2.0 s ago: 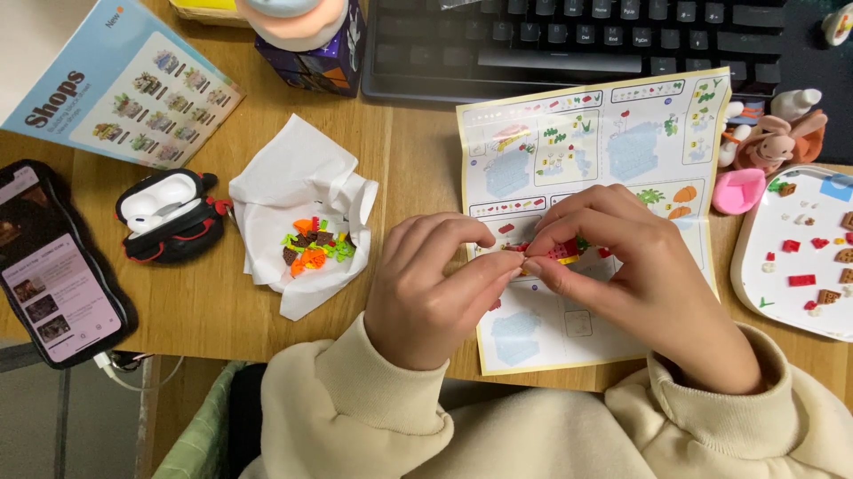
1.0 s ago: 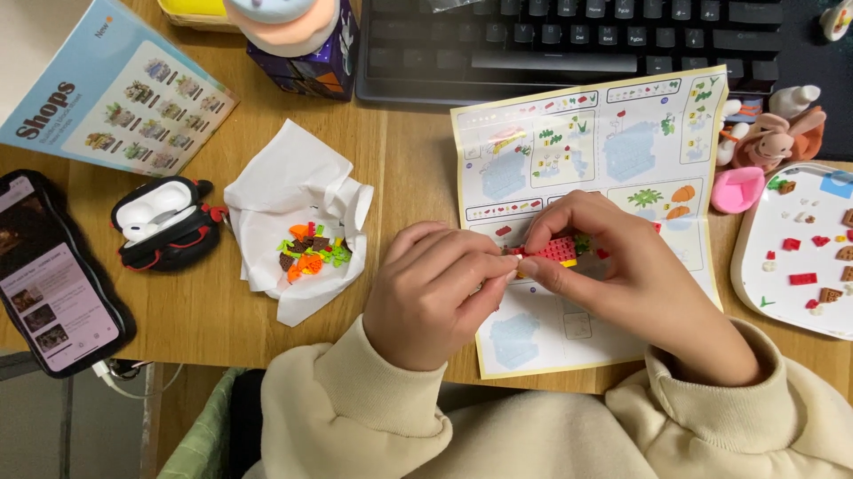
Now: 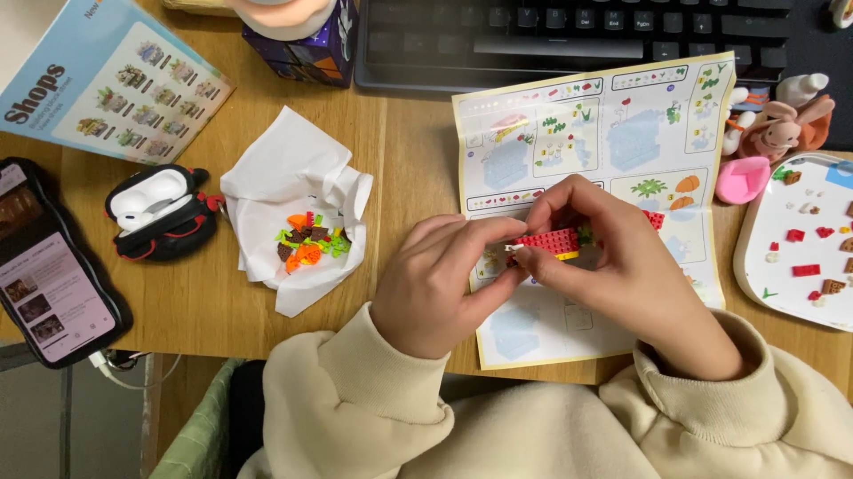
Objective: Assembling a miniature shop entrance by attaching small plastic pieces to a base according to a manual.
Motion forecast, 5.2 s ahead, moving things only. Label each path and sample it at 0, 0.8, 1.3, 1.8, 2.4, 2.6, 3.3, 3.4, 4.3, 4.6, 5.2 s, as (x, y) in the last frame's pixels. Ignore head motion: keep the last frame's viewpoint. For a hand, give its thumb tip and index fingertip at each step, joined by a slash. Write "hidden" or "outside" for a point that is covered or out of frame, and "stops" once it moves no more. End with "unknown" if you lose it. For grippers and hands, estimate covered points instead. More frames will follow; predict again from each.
tiny white plastic piece: hidden hidden hidden hidden hidden hidden (649, 237) (649, 236) (540, 282) (542, 283) (538, 270)
left hand: (518, 260)/(518, 227) (516, 261)/(511, 239) (515, 259)/(511, 240) (514, 262)/(510, 243) (516, 250)/(520, 255) (508, 251)/(518, 255) (521, 261)/(515, 235) (522, 261)/(513, 233) (531, 275)/(533, 269) (530, 273)/(546, 264) (528, 265)/(528, 262)
right hand: (529, 253)/(536, 234) (521, 255)/(533, 229) (520, 251)/(526, 233) (520, 250)/(530, 234) (688, 202)/(665, 196) (700, 229)/(676, 216) (659, 244)/(660, 230) (659, 244)/(661, 229) (550, 278)/(532, 263) (554, 281)/(533, 263) (549, 273)/(528, 245)

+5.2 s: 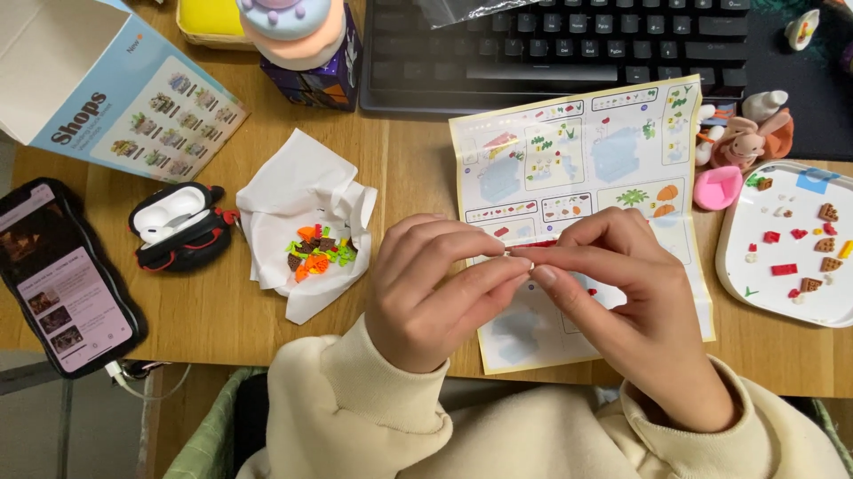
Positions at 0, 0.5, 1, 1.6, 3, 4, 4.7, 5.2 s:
instruction sheet: (582, 221) (582, 221) (587, 233) (587, 230) (572, 237) stops
tiny white plastic piece: (530, 269) (524, 257) (539, 213) (537, 217) hidden (624, 347) (761, 329) (675, 341)
left hand: (521, 264)/(520, 260) (519, 244)/(506, 251) (480, 196)/(454, 143) (463, 178)/(448, 130) (321, 306)/(277, 264) (617, 350)/(625, 341) (608, 343)/(612, 326) (604, 344)/(604, 334)
right hand: (541, 272)/(521, 247) (533, 261)/(528, 246) (551, 217)/(547, 206) (553, 223)/(547, 210) unknown

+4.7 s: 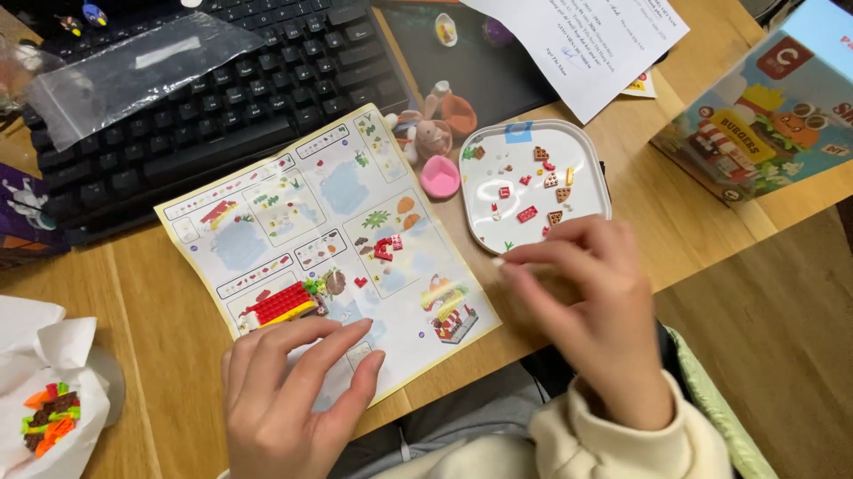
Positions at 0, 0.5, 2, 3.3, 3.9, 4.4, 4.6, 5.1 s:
tissue-lined cup of small bricks: (43, 392) (43, 392) (43, 392) (83, 437) (81, 437) (70, 443) (62, 445) (75, 446)
tiny white plastic piece: (498, 262) (448, 310) hidden hidden hidden hidden hidden hidden
left hand: (376, 344)/(363, 327) (369, 347)/(363, 338) (90, 471)/outside outside outside outside outside outside
right hand: (500, 274)/(499, 263) (455, 314)/(461, 306) (506, 269)/(501, 249) (128, 451)/(85, 432) (74, 456)/(87, 440) (79, 458)/(90, 444) (71, 458)/(105, 437) (107, 454)/(113, 439)

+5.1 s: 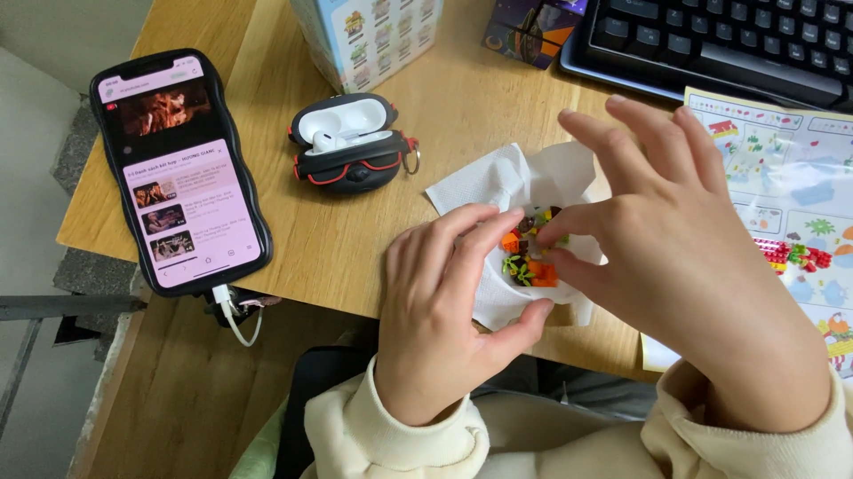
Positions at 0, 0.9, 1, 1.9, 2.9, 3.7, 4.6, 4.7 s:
tiny white plastic clip piece: hidden (761, 278) (819, 300) (842, 278) (816, 277) (827, 272) (801, 260) (802, 261)
left hand: (540, 293)/(516, 216) (679, 340)/(670, 299) (811, 341)/(834, 314) (837, 273)/(837, 263) (819, 268)/(798, 258) (824, 270)/(820, 260) (800, 259)/(799, 248) (801, 258)/(800, 247)
right hand: (547, 260)/(550, 251) (778, 281)/(782, 267) (835, 303)/(843, 285) outside (829, 278)/(830, 265) (825, 279)/(831, 268) (807, 259)/(809, 250) (805, 260)/(809, 253)

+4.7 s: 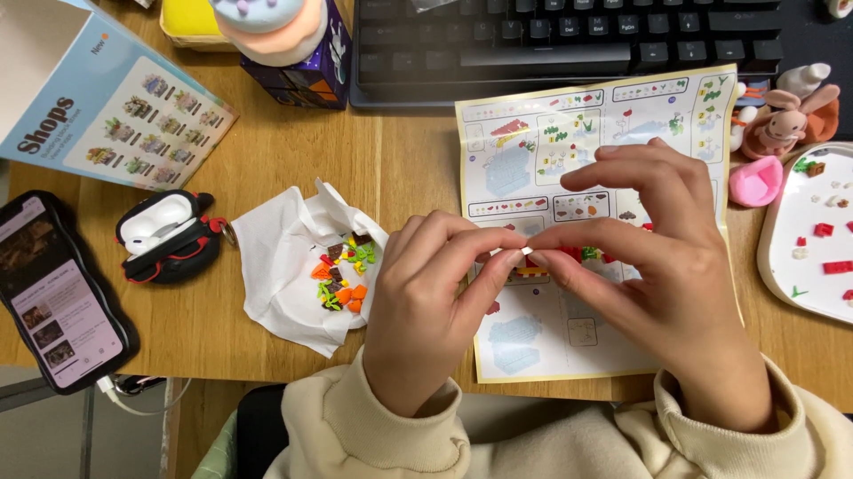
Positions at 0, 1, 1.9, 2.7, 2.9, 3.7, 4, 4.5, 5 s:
instruction sheet: (600, 216) (600, 216) (600, 216) (600, 216) (613, 219) (624, 206) (629, 190) (621, 192) (621, 192)
tiny white plastic clip piece: (526, 250) (540, 246) (527, 233) (493, 158) (497, 164) (511, 178) (538, 216) (529, 231) (531, 241)
left hand: (513, 252)/(518, 238) (533, 245)/(526, 239) (517, 236)/(511, 232) (483, 166)/(488, 165) (485, 168)/(489, 168) (498, 176)/(504, 180) (518, 209)/(518, 217) (513, 229)/(519, 229) (514, 221)/(529, 229)
right hand: (539, 246)/(540, 239) (555, 248)/(555, 238) (538, 271)/(550, 227) (526, 292)/(529, 253) (533, 288)/(536, 249) (541, 288)/(546, 219) (566, 226)/(574, 203) (544, 237)/(542, 215) (548, 241)/(547, 230)

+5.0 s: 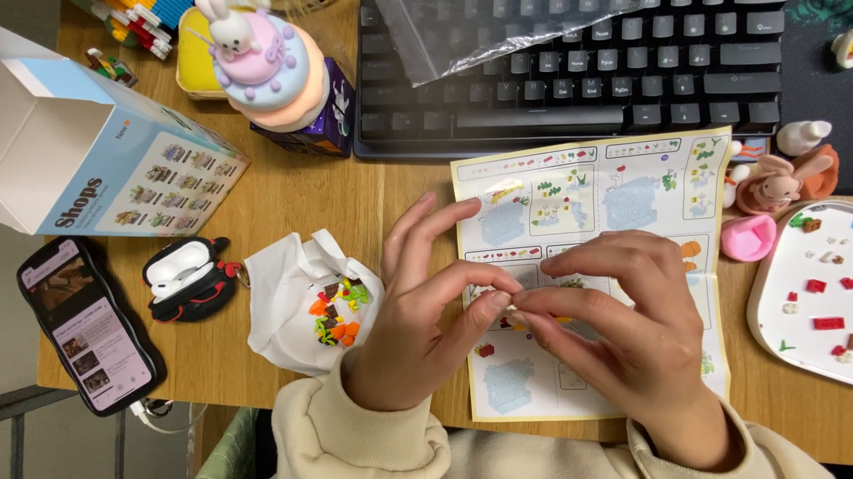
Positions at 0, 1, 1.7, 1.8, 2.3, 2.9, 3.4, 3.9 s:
tiny white plastic clip piece: (512, 307) (518, 296) (525, 301) (526, 299) (542, 292) (712, 356) (648, 406) (415, 409)
left hand: (495, 293)/(512, 292) (467, 219)/(439, 160) (465, 223)/(449, 168) (465, 221)/(449, 168) (467, 223)/(453, 169) (469, 289)/(462, 221) (323, 380)/(322, 317) (200, 387)/(203, 352)
right hand: (528, 308)/(527, 298) (530, 293)/(534, 291) (535, 294)/(539, 295) (536, 296)/(541, 290) (552, 289)/(553, 280) (713, 363)/(686, 342) (638, 415)/(636, 405) (411, 413)/(410, 414)

